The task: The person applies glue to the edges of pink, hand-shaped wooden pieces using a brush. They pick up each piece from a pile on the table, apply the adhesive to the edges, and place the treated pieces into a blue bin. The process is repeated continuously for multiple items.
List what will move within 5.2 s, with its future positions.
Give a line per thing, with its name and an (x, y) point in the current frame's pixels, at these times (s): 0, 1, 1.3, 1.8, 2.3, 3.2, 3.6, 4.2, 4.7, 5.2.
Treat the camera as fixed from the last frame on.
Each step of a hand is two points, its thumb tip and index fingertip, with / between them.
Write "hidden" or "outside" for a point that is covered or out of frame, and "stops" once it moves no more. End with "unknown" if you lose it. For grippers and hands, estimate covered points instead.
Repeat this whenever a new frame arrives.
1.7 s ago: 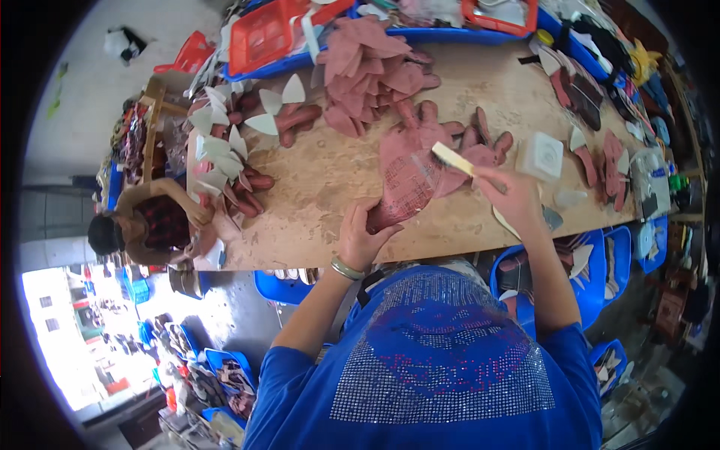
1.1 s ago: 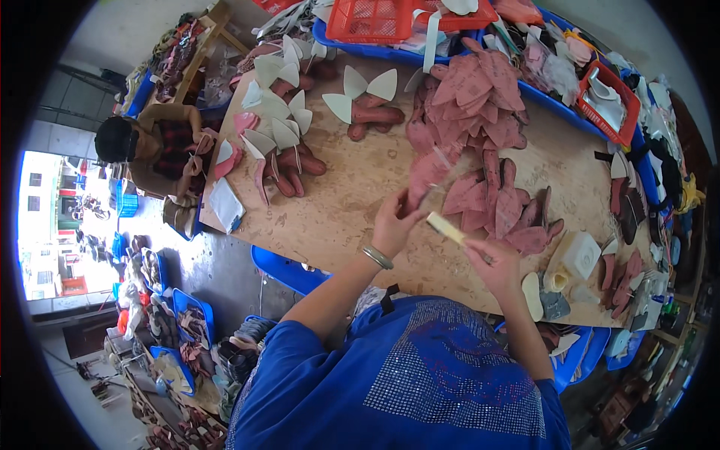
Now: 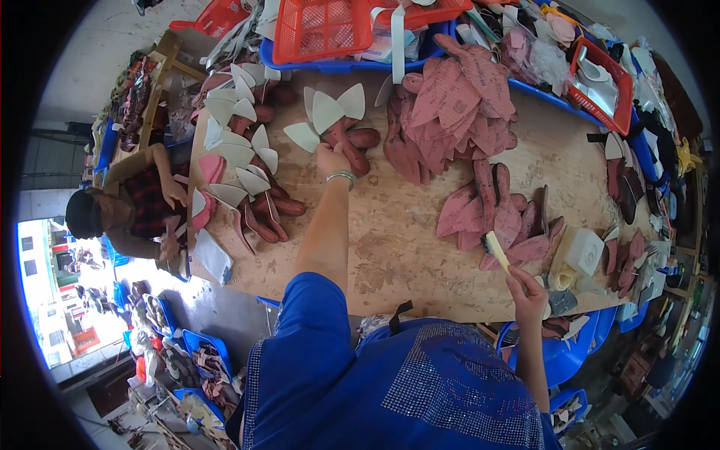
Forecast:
cream-handled glue brush: (497, 252) (511, 270) (529, 269) (559, 293) (563, 294) (561, 287) (575, 288) (549, 234) (532, 217) (504, 211)
pink insole with white toe: hidden hidden hidden hidden (519, 206) (477, 208) (509, 211) (498, 222) (438, 193) (440, 231)
left hand: (340, 145)/(329, 146) (357, 151)/(326, 143) (359, 158)/(333, 149) (489, 195)/(513, 202) (492, 190)/(528, 178) (475, 201)/(480, 167) (501, 227)/(504, 190) (498, 247)/(484, 208) (442, 206)/(428, 185) (435, 231)/(448, 232)
right hand: (509, 281)/(512, 269) (518, 298)/(521, 288) (535, 298)/(537, 289) (557, 320)/(560, 312) (560, 311)/(563, 306) (560, 301)/(560, 299) (564, 299)/(560, 299) (518, 250)/(525, 250) (501, 236)/(510, 236) (489, 230)/(491, 230)

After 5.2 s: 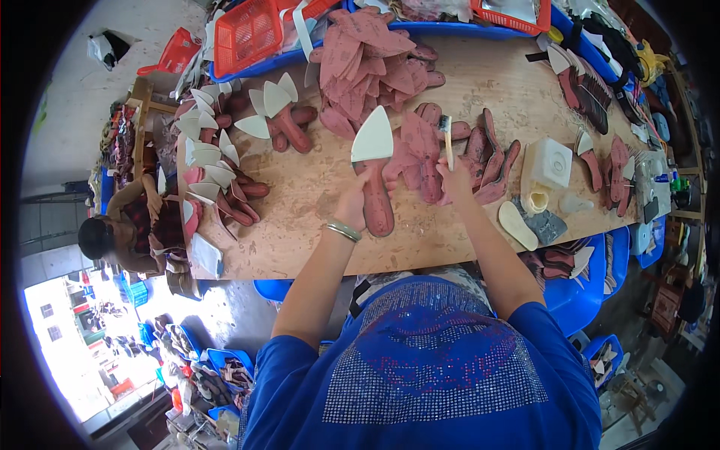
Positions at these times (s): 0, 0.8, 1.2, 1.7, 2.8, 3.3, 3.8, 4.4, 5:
cream-handled glue brush: (448, 143) (521, 164) (506, 204) (521, 196) (540, 201) (538, 221) (536, 213) (523, 213) (535, 216)
pink insole with white toe: (375, 169) (453, 215) (472, 223) (472, 223) (477, 211) (482, 205) (487, 218) (482, 226) (481, 228)
left hand: (366, 168)/(385, 170) (452, 224)/(464, 231) (468, 232)/(481, 236) (469, 234)/(483, 232) (465, 250)/(451, 212) (476, 240)/(458, 204) (469, 251)/(468, 216) (463, 255)/(466, 223) (459, 260)/(458, 230)
right hand: (439, 165)/(441, 165) (524, 206)/(524, 192) (517, 232)/(519, 221) (534, 229)/(536, 219) (546, 211)/(546, 210) (545, 246)/(545, 240) (551, 237)/(552, 229) (534, 239)/(534, 232) (548, 230)/(549, 223)

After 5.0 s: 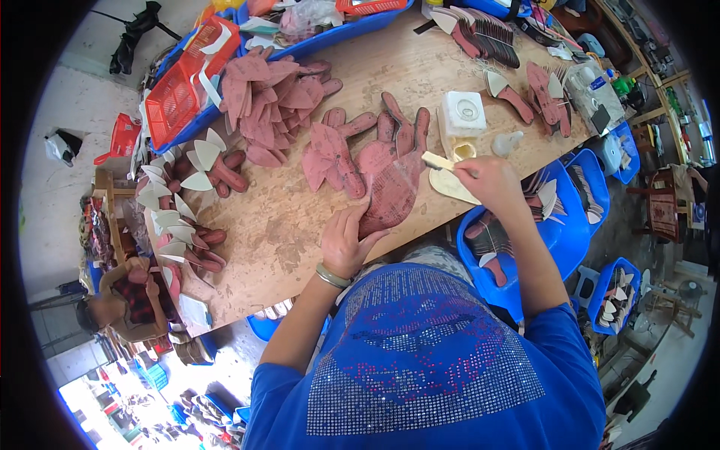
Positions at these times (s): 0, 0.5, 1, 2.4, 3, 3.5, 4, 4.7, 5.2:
cream-handled glue brush: (441, 163) (456, 154) (505, 160) (335, 190) (382, 170) (386, 177) (435, 145) (488, 170) (467, 155)
pink insole with white toe: (390, 196) (393, 193) (434, 181) (270, 191) (227, 173) stops
pink insole with white toe: hidden hidden hidden (335, 146) (335, 146) (335, 146) (335, 146) (335, 157) (351, 182)
left hand: (384, 233)/(365, 204) (385, 231)/(365, 202) (411, 218)/(400, 184) (287, 210)/(277, 203) (224, 180)/(223, 176) (227, 175)/(221, 169) (242, 179)/(233, 174) (359, 170)/(335, 174) (341, 200)/(362, 198)
right hand: (460, 170)/(461, 164) (473, 169)/(474, 163) (520, 190)/(519, 182) (370, 200)/(363, 191) (405, 186)/(405, 179) (405, 192)/(404, 185) (453, 166)/(450, 161) (499, 189)/(500, 184) (479, 163)/(480, 164)

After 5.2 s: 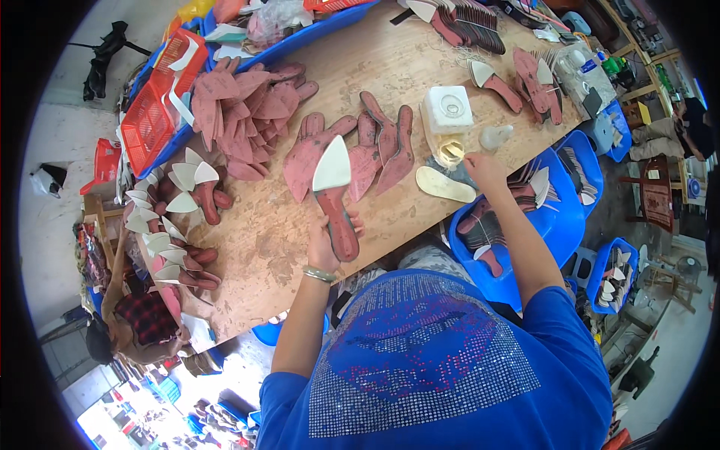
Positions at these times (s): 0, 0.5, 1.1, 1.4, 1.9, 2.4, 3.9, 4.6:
cream-handled glue brush: (454, 152) (461, 171) (435, 147) (404, 158) (430, 153) (408, 211) (359, 192) (302, 264)
pink insole with white toe: (334, 197) (379, 198) (386, 204) (384, 206) (369, 207) (358, 201) (315, 258) (264, 265)
left hand: (326, 214)/(348, 208) (366, 208)/(389, 208) (375, 208)/(397, 212) (371, 209)/(395, 211) (360, 217)/(373, 211) (359, 238)/(335, 211) (329, 282)/(301, 269) (310, 284)/(276, 274)
right hand: (468, 160)/(469, 160) (480, 186)/(479, 183) (452, 170)/(453, 163) (431, 180)/(428, 172) (450, 179)/(451, 170) (443, 229)/(440, 219) (388, 199)/(388, 189) (338, 257)/(330, 250)

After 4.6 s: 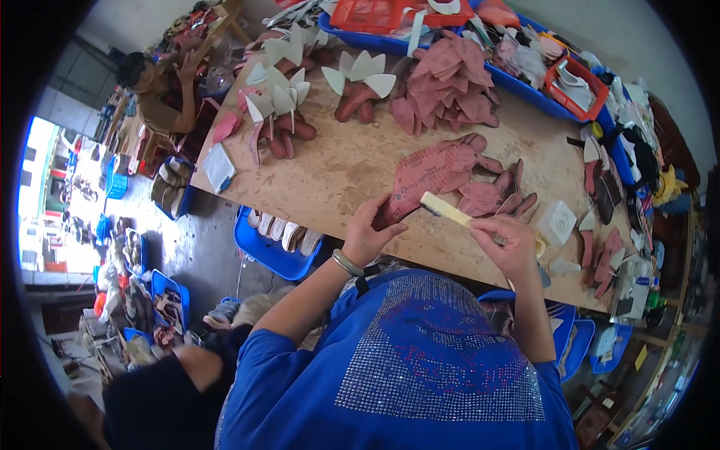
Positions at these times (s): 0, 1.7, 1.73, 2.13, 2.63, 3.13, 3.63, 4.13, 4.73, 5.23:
cream-handled glue brush: (447, 209) (467, 168) (466, 170) (482, 191) (490, 186) (536, 232) (545, 297) (546, 223) (526, 188) (550, 216)
pink insole with white toe: (425, 180) (361, 119) (357, 116) (354, 95) stops
pink insole with white toe: hidden hidden hidden hidden hidden (462, 162) (455, 160) (402, 162) (390, 208) (399, 215)
left hand: (404, 229)/(388, 197) (363, 146)/(362, 146) (362, 141)/(363, 142) (361, 113)/(360, 116) (352, 120)/(346, 125) (459, 155)/(465, 146) (469, 158)/(478, 144) (409, 162)/(396, 147) (386, 220)/(379, 205) (389, 233)/(393, 226)
right hand: (479, 229)/(479, 221) (481, 186)/(484, 182) (482, 188)/(485, 185) (493, 210)/(495, 207) (502, 209)/(504, 205) (537, 258)/(539, 254) (540, 319)/(542, 314) (553, 246)/(552, 240) (538, 212)/(536, 204) (559, 240)/(558, 231)

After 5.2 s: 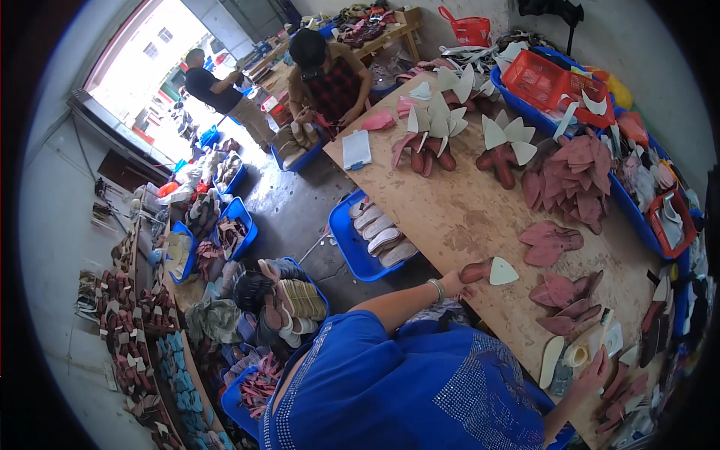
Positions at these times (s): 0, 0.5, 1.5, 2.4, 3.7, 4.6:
cream-handled glue brush: (604, 330) (606, 336) (577, 364) (574, 347) (584, 262) (575, 282)
pink insole with white toe: (488, 271) (500, 285) (549, 278) (554, 303) (545, 276) (537, 278)
left hand: (473, 281)/(478, 277) (486, 268)/(499, 278) (522, 276)/(533, 290) (542, 304)/(541, 317) (534, 293)/(539, 287) (525, 295)/(531, 289)
right hand: (601, 353)/(603, 346) (601, 359)/(604, 352) (572, 377)/(572, 377) (566, 370)/(570, 365) (568, 269)/(567, 269) (560, 293)/(557, 294)

